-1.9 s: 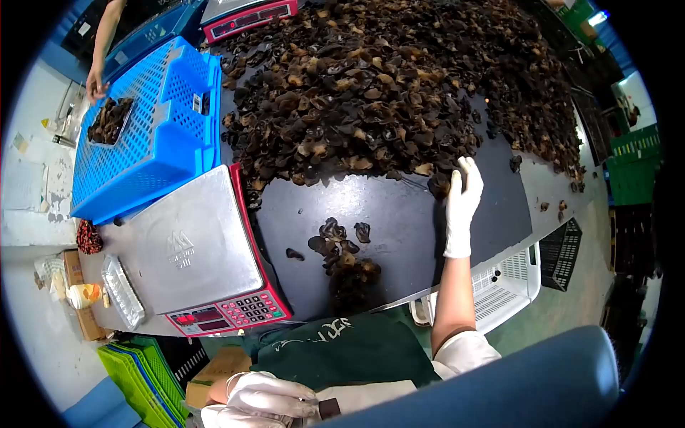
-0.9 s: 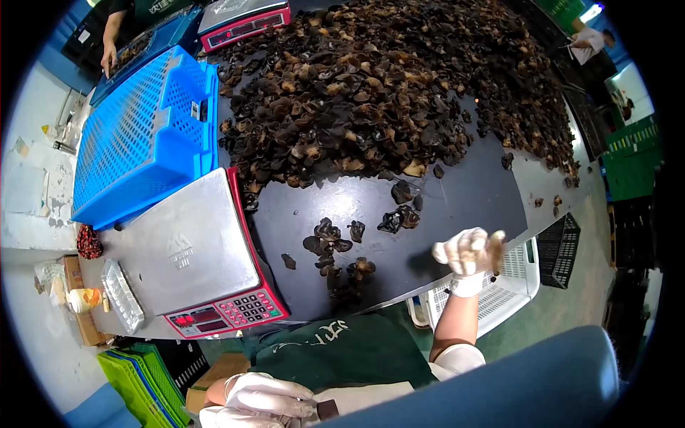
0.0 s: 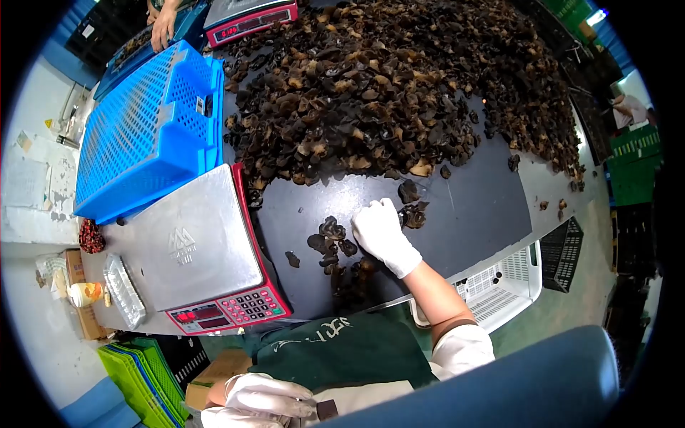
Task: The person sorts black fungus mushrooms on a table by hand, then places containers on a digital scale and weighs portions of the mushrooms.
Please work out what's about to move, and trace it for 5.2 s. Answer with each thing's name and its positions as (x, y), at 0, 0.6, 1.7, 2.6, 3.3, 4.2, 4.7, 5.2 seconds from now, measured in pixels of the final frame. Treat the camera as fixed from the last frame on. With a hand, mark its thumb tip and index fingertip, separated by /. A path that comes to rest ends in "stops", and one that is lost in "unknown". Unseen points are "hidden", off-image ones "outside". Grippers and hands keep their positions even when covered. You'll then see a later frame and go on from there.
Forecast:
pale tan fungus piece: (422, 168) (422, 168) (437, 187) hidden hidden hidden hidden hidden
right hand: (356, 225)/(360, 223) (491, 216)/(487, 182) (438, 199)/(434, 188) (398, 210)/(396, 201) (387, 267)/(388, 254) (355, 274)/(352, 260) (383, 200)/(379, 183) (354, 222)/(352, 214)

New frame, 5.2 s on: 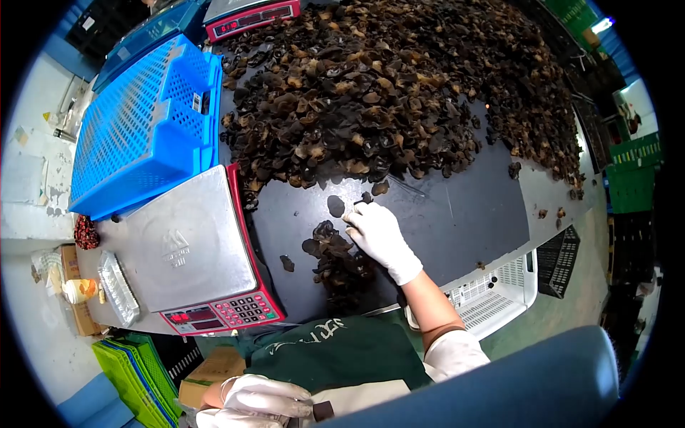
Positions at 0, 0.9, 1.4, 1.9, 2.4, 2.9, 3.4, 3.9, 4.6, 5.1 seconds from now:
flat oval black fungus piece: (336, 205) (336, 205) (304, 215) (277, 234) stops
right hand: (350, 228)/(349, 219) (426, 223)/(421, 214) (335, 232)/(327, 216) (370, 203)/(370, 187) (405, 227)/(410, 223) (504, 227)/(507, 224) (431, 158)/(440, 148) (401, 247)/(415, 217) (362, 257)/(368, 224) (405, 211)/(406, 202)

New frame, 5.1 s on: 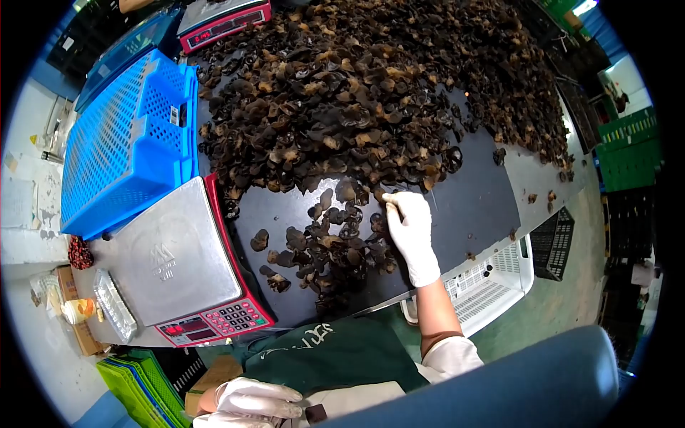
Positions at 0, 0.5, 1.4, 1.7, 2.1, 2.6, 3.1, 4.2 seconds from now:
right hand: (385, 208)/(385, 198) (491, 218)/(477, 214) (499, 274)/(482, 272) (409, 224)/(414, 210) (343, 246)/(341, 229) (306, 278)/(298, 257) (328, 235)/(322, 220) (368, 218)/(364, 208)

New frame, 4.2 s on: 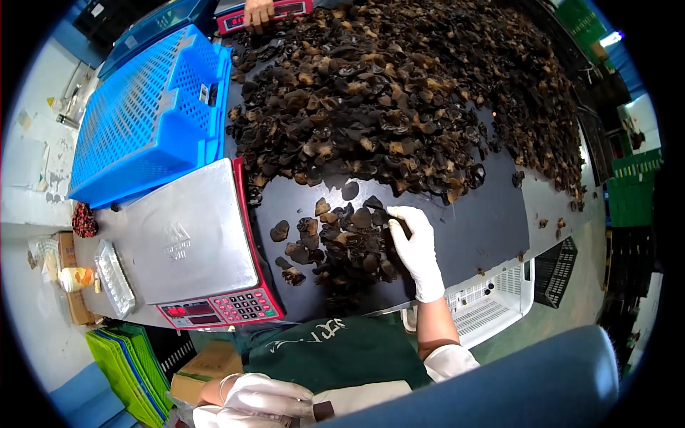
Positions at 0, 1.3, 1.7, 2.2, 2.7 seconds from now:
right hand: (394, 222)/(391, 211) (364, 233)/(365, 227) (361, 238)/(363, 232) (502, 247)/(493, 247) (346, 246)/(339, 230)

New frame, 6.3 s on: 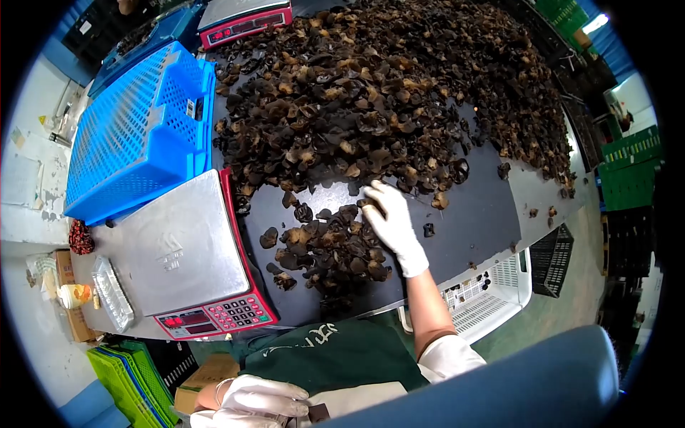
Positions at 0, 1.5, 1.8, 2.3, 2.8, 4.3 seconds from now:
small brown fungus piece: hidden hidden (397, 197) (409, 205) (408, 204) (436, 215)
right hand: (367, 211)/(368, 194) (418, 186)/(427, 170) (379, 245)/(377, 237) (329, 252)/(324, 224) (425, 207)/(422, 197) (428, 216)/(431, 214)

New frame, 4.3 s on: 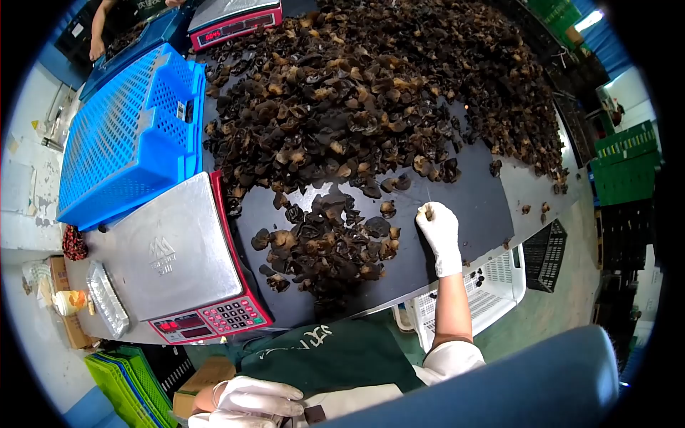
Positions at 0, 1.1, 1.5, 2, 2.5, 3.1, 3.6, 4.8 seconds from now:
small brown fungus piece: (428, 213) (415, 211) (416, 221) (438, 234) hidden hidden hidden hidden
right hand: (420, 214)/(423, 212) (412, 222)/(411, 213) (420, 228)/(415, 222) (436, 246)/(441, 244) (403, 243)/(404, 238) (424, 227)/(424, 223) (382, 200)/(388, 182) (368, 191)/(371, 189)

